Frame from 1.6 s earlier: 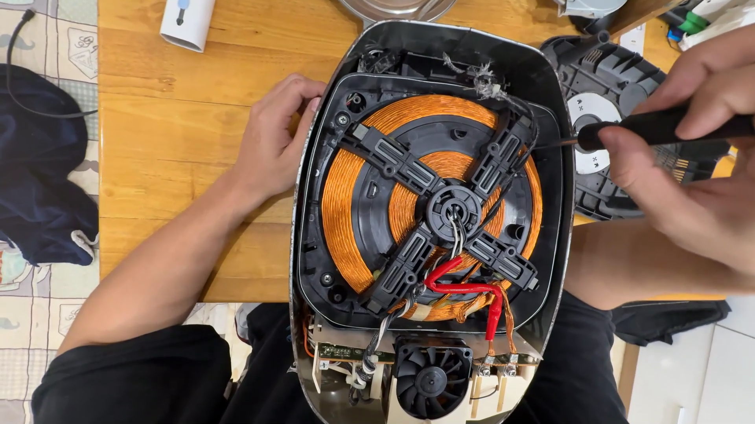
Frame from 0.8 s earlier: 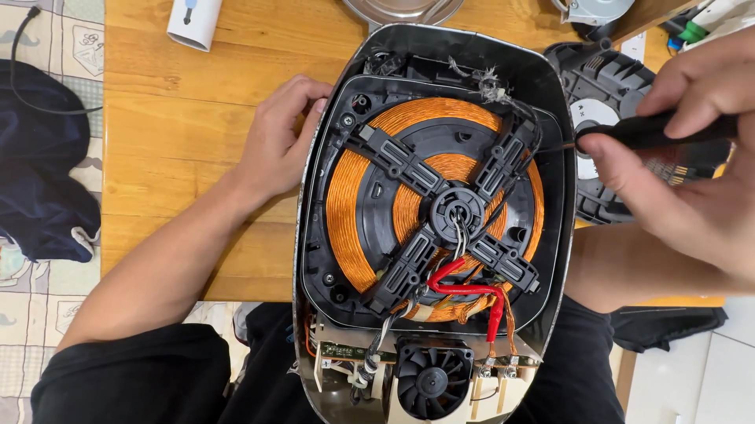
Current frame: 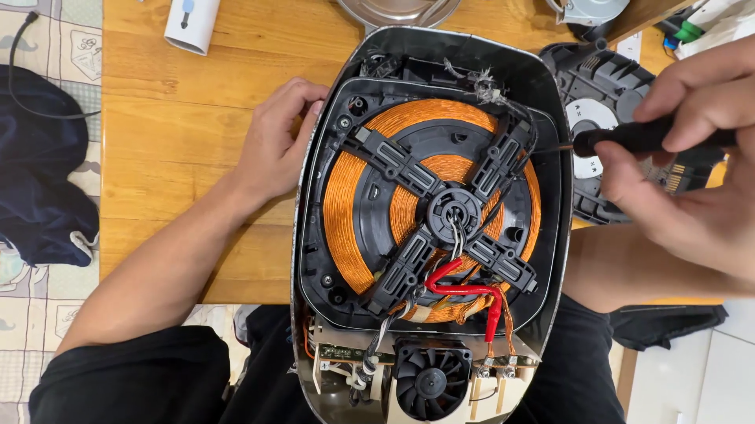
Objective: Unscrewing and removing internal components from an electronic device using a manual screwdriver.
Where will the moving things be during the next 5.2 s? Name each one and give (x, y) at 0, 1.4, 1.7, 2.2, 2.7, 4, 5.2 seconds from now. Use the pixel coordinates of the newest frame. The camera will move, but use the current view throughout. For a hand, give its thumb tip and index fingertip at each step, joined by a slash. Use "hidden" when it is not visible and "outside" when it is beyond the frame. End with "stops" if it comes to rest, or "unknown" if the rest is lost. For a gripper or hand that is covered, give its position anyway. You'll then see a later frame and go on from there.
right hand: (608, 151)/(675, 135) (611, 156)/(673, 146) (602, 133)/(679, 121) (600, 146)/(677, 133) (607, 156)/(670, 139) (601, 177)/(657, 131) (619, 157)/(686, 158)

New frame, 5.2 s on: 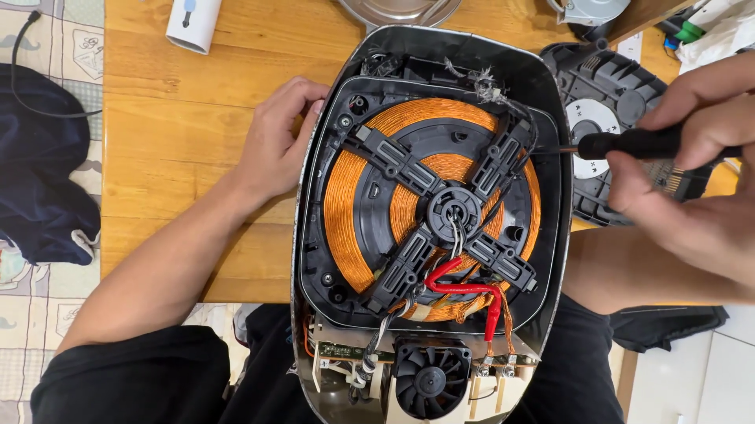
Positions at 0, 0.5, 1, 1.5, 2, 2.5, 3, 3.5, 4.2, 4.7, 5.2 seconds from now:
right hand: (619, 158)/(686, 158) (611, 167)/(676, 166) (605, 165)/(680, 147) (601, 163)/(682, 136) (596, 165)/(671, 144) (599, 164)/(663, 153) (606, 161)/(676, 154) (605, 169)/(669, 165) (596, 166)/(666, 154) (596, 167)/(669, 158) (586, 161)/(676, 142)

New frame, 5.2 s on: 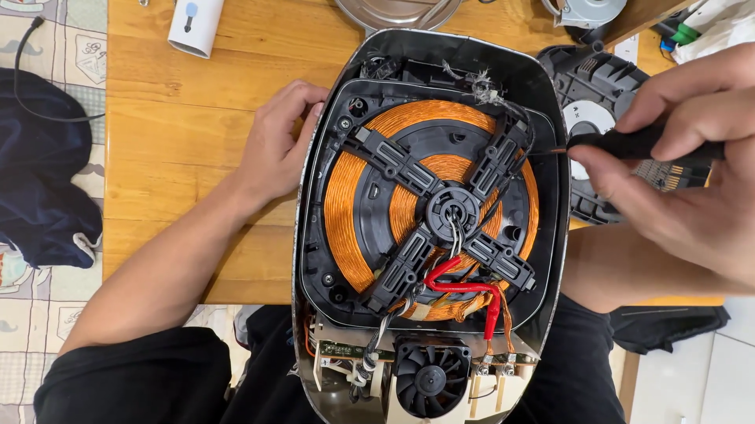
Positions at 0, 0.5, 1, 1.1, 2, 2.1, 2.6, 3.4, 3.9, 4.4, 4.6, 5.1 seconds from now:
black-handled screwdriver: (629, 145) (631, 145) (629, 142) (633, 141) (635, 134) (637, 135) (636, 137) (636, 138) (636, 139) (638, 134) stops
right hand: (582, 161)/(670, 142) (595, 164)/(669, 139) (595, 163)/(670, 141) (585, 152)/(683, 138) (600, 143)/(694, 122) (605, 155)/(691, 128) (590, 157)/(691, 136) (595, 147)/(688, 133) (601, 160)/(667, 160) (593, 150)/(679, 131) (605, 139)/(683, 120) (604, 150)/(684, 127)

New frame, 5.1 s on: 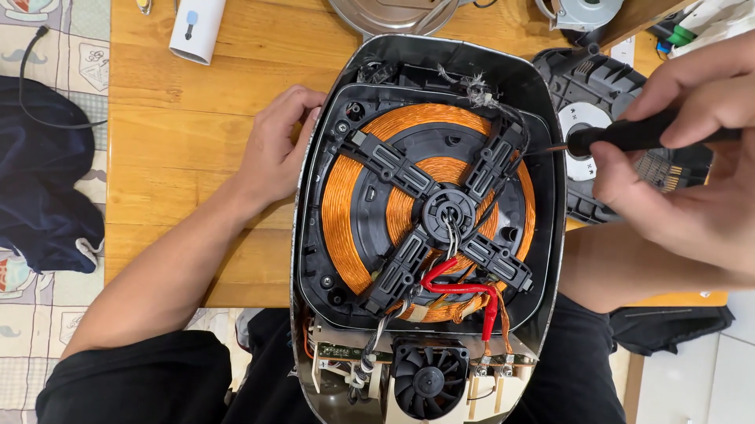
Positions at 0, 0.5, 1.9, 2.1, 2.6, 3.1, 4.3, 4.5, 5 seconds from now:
right hand: (598, 153)/(674, 130) (586, 145)/(679, 126) (602, 143)/(676, 116) (589, 141)/(676, 114) (575, 143)/(666, 118) (583, 140)/(656, 132) (599, 154)/(660, 132) (590, 138)/(663, 135) (590, 143)/(658, 149)

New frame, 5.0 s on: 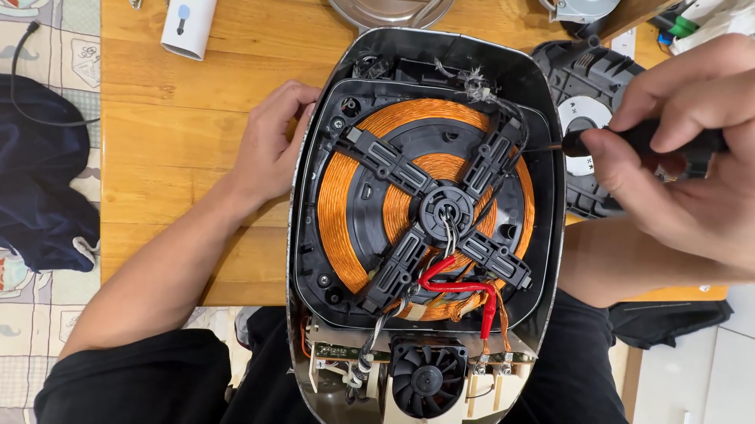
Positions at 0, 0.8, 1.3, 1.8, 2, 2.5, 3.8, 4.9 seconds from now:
right hand: (590, 138)/(660, 143) (592, 142)/(657, 143) (598, 142)/(662, 142) (618, 137)/(666, 143) (629, 146)/(672, 145) (622, 146)/(673, 141) (623, 146)/(668, 151) (613, 158)/(663, 164)

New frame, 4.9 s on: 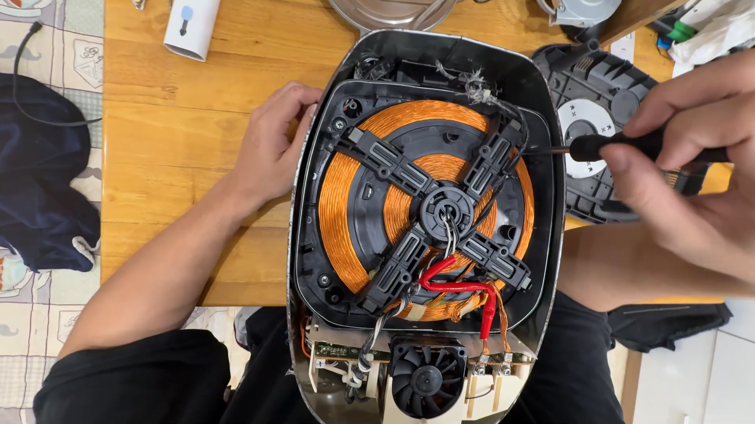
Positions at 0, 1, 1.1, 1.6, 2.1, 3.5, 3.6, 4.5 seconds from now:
right hand: (612, 160)/(662, 167) (620, 158)/(665, 165) (624, 156)/(668, 159) (620, 158)/(669, 160) (616, 158)/(663, 152) (606, 161)/(668, 148) stops

